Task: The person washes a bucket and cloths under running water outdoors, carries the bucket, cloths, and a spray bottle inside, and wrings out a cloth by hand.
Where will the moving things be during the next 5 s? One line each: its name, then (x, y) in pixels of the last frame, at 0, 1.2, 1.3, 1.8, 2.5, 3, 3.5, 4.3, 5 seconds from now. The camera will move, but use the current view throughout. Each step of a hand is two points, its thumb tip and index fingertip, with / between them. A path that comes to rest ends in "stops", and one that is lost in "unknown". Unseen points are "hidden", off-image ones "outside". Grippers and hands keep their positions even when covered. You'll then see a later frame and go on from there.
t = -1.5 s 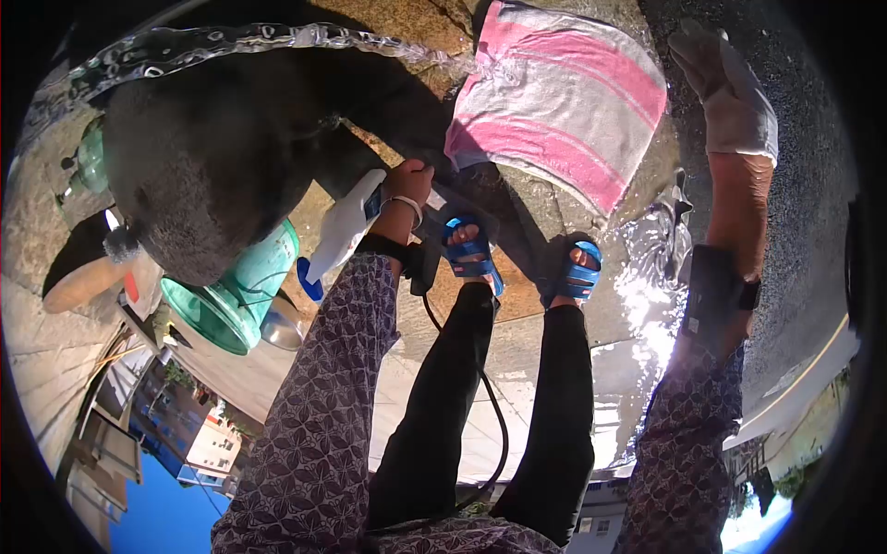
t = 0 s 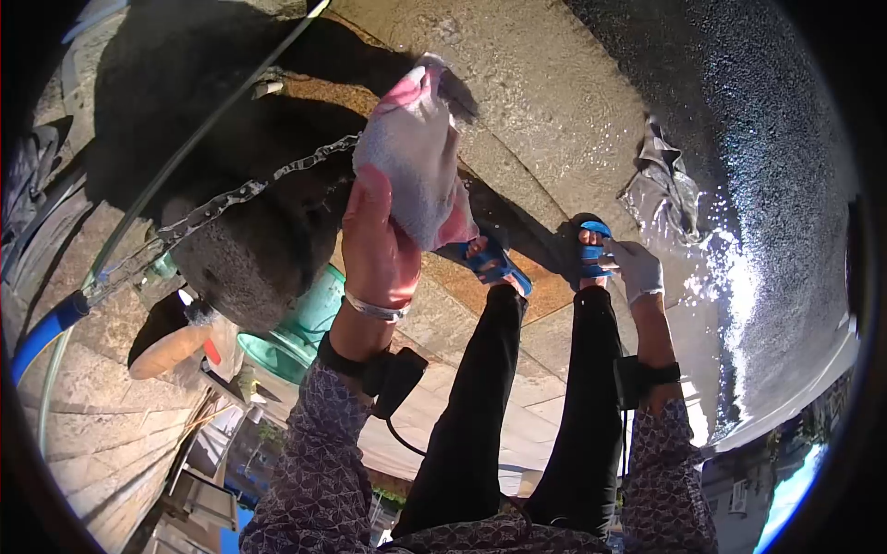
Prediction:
pink and white striped towel: (413, 152) (456, 106) (476, 102) (444, 106) (458, 99) (429, 93) (460, 109) (465, 286) (499, 292)
left hand: (357, 160)/(398, 121) (381, 143)/(398, 128) (414, 127)/(425, 119) (359, 155)/(376, 124) (409, 141)/(420, 130) (450, 176)/(455, 147) (478, 172)/(477, 158) (410, 327)/(410, 308) (450, 250)/(492, 215)
right hand: (610, 239)/(608, 244) (587, 233)/(584, 241) (585, 231)/(581, 237) (591, 224)/(589, 229) (570, 220)/(566, 227) (572, 231)/(568, 239) (564, 234)/(559, 236) (520, 232)/(514, 218) (562, 281)/(518, 277)

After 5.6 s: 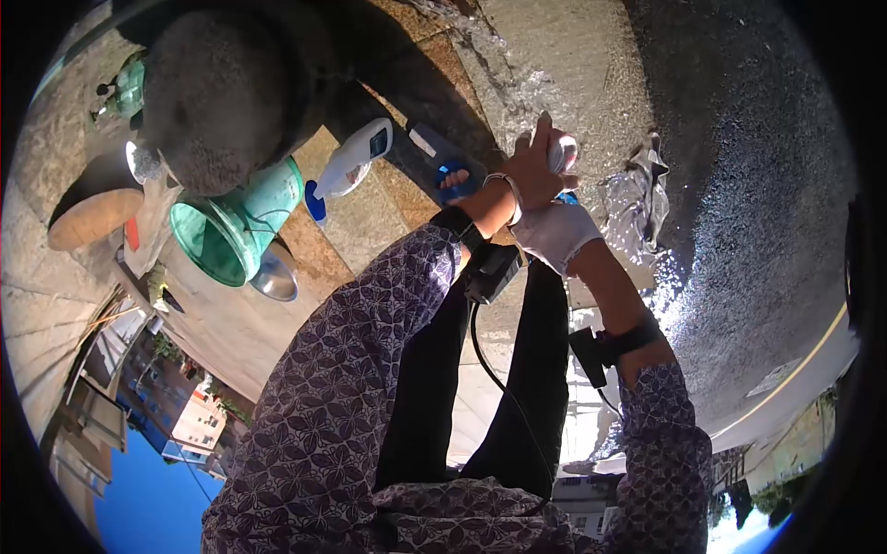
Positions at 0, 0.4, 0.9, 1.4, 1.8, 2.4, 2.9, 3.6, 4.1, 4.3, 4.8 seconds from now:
pink and white striped towel: (561, 155) (597, 256) (619, 266) (558, 204) (399, 185) (205, 186) (190, 162) stops
gray cloth: (640, 197) (640, 197) (640, 197) (640, 197) (640, 197) (640, 197) (640, 197) (589, 177) (523, 125) (496, 66) (501, 64)
left hand: (570, 169)/(548, 125) (565, 179)/(604, 210) (633, 179)/(651, 165) (576, 132)/(573, 132) (519, 137)/(518, 135) (153, 203)/(157, 197) (321, 206)/(315, 190) (576, 179)/(567, 193) (500, 119)/(497, 113) (432, 52)/(429, 50) (414, 172)/(410, 167)
right hand: (527, 225)/(534, 222) (633, 282)/(588, 274) (623, 319)/(563, 269) (535, 226)/(531, 209) (506, 201)/(526, 179) (261, 193)/(290, 155) (617, 222)/(625, 212) (588, 183)/(594, 188) (579, 164)/(576, 161) (606, 109)/(607, 95) (544, 208)/(548, 205)

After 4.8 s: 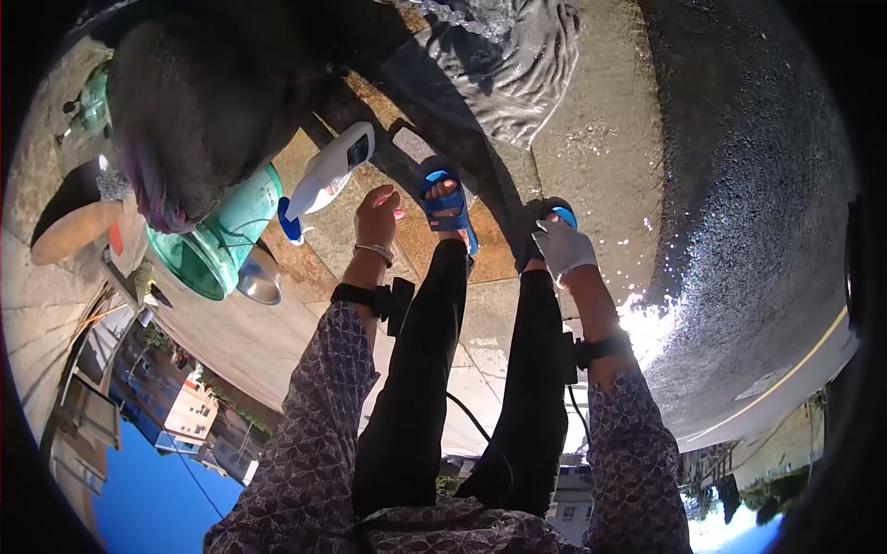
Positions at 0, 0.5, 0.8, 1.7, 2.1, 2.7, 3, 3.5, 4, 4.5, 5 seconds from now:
gray cloth: (502, 62) (502, 62) (502, 62) (502, 62) (502, 62) (502, 76) (500, 77) (482, 101) (503, 124) (513, 135) (513, 123)
left hand: (395, 189)/(392, 182) (295, 225)/(263, 215) (303, 222)/(276, 202) (441, 230)/(439, 221) (451, 138)/(443, 127) (508, 100)/(491, 86) (479, 116)/(466, 110) (484, 104)/(493, 95) (481, 105)/(500, 100) (488, 103)/(507, 97) (493, 100)/(508, 95)
right hand: (538, 232)/(543, 227) (600, 260)/(600, 254) (585, 258)/(582, 251) (586, 207)/(592, 202) (551, 61)/(554, 37) (508, 106)/(511, 94) (533, 21)/(541, 4) (484, 114)/(486, 104) (500, 115)/(505, 103) (504, 108)/(514, 110) (497, 115)/(505, 109)

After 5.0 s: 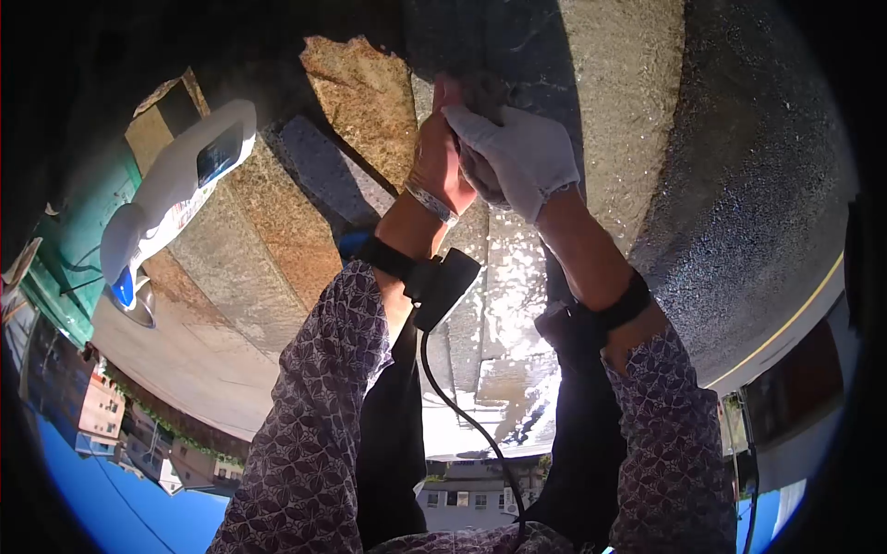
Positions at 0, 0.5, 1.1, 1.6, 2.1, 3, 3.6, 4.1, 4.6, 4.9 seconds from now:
gray cloth: (481, 132) (469, 97) (466, 90) (464, 76) (471, 94) (506, 51) (481, 26) (478, 35) (491, 64) (466, 71)
left hand: (459, 89)/(484, 86) (459, 76)/(482, 73) (464, 61)/(488, 55) (463, 72)/(482, 60) (473, 80)/(493, 81) (443, 76)/(425, 42) (396, 44)/(398, 42) (424, 42)/(394, 37) (462, 74)/(484, 72) (437, 61)/(450, 58)
right hand: (470, 118)/(480, 109) (459, 112)/(480, 100) (460, 71)/(464, 41) (464, 79)/(480, 59) (476, 105)/(477, 92) (617, 5)/(608, 12) outside (548, 9)/outside (513, 9)/(529, 6) (471, 72)/(480, 52)

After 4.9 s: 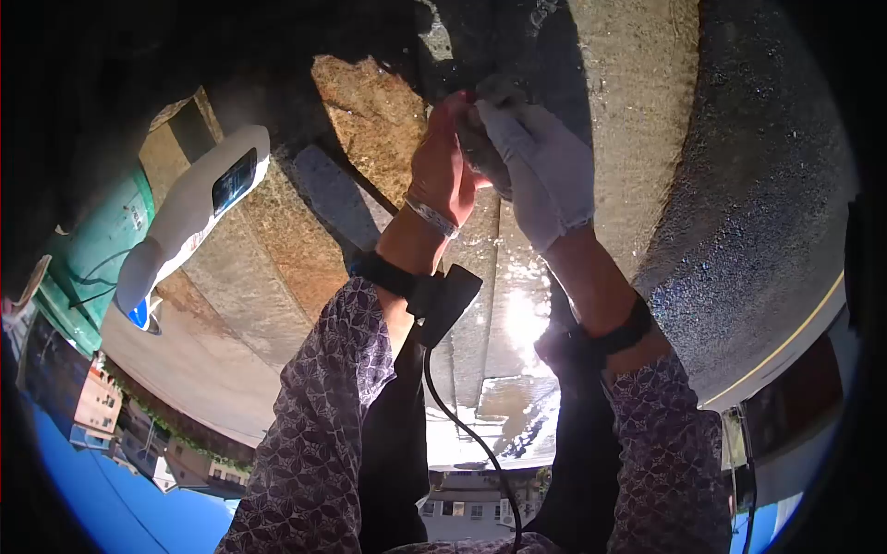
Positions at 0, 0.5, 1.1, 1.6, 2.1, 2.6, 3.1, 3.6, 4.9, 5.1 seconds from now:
gray cloth: (488, 132) (510, 122) (533, 127) (539, 98) (509, 94) (540, 63) (551, 65) (554, 142) (547, 127) (587, 184)
left hand: (455, 103)/(468, 98) (480, 126)/(492, 121) (465, 151)/(471, 152) (427, 119)/(423, 97) (449, 144)/(423, 129) (446, 53)/(440, 50) (445, 71)/(439, 60) (511, 186)/(482, 151) (469, 161)/(463, 157) (501, 227)/(499, 225)
right hand: (490, 122)/(499, 98) (558, 79)/(547, 79) (613, 70)/(603, 76) (670, 90)/(664, 97) (502, 66)/(514, 55) outside (538, 154)/(567, 105) (568, 279)/(569, 256) (588, 209)/(603, 210) (694, 265)/(683, 259)

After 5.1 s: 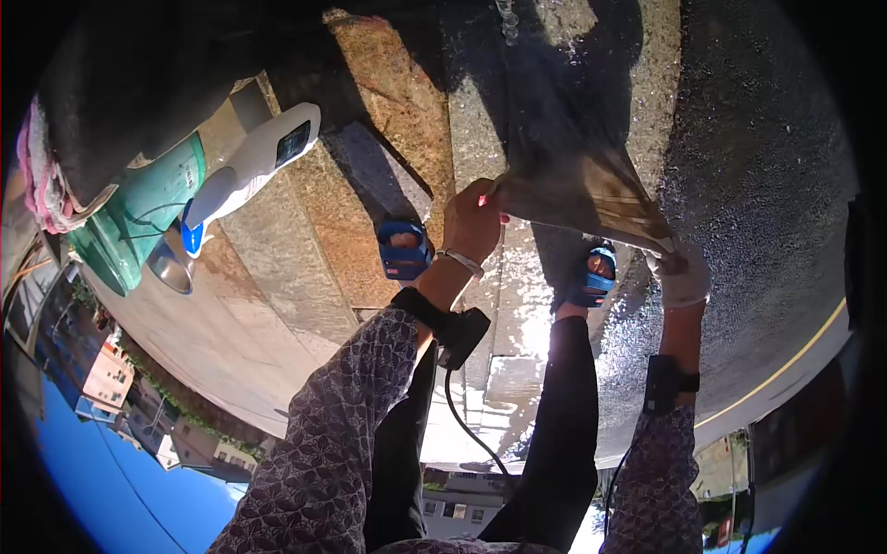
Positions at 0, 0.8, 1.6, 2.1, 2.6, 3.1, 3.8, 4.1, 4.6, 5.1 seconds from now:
gray cloth: (575, 159) (569, 90) (823, 163) (520, 77) (572, 212) (507, 330) (585, 395) (574, 371) (611, 384) (658, 471)
left hand: (500, 185)/(501, 186) (471, 65)/(452, 45) (820, 245)/(795, 103) (464, 151)/(462, 146) (542, 360)/(561, 338) (441, 342)/(456, 329) (579, 322)/(609, 303) (629, 279)/(604, 274) (660, 265)/(641, 225) (712, 477)/(718, 442)
right hand: (680, 238)/(670, 233) (621, 238)/(619, 241) (650, 281)/(640, 280) (623, 281)/(616, 283) (584, 227)/(552, 226) (544, 313)/(541, 303) (573, 425)/(558, 383) (562, 427)/(534, 392) (628, 425)/(574, 409) (624, 491)/(602, 464)

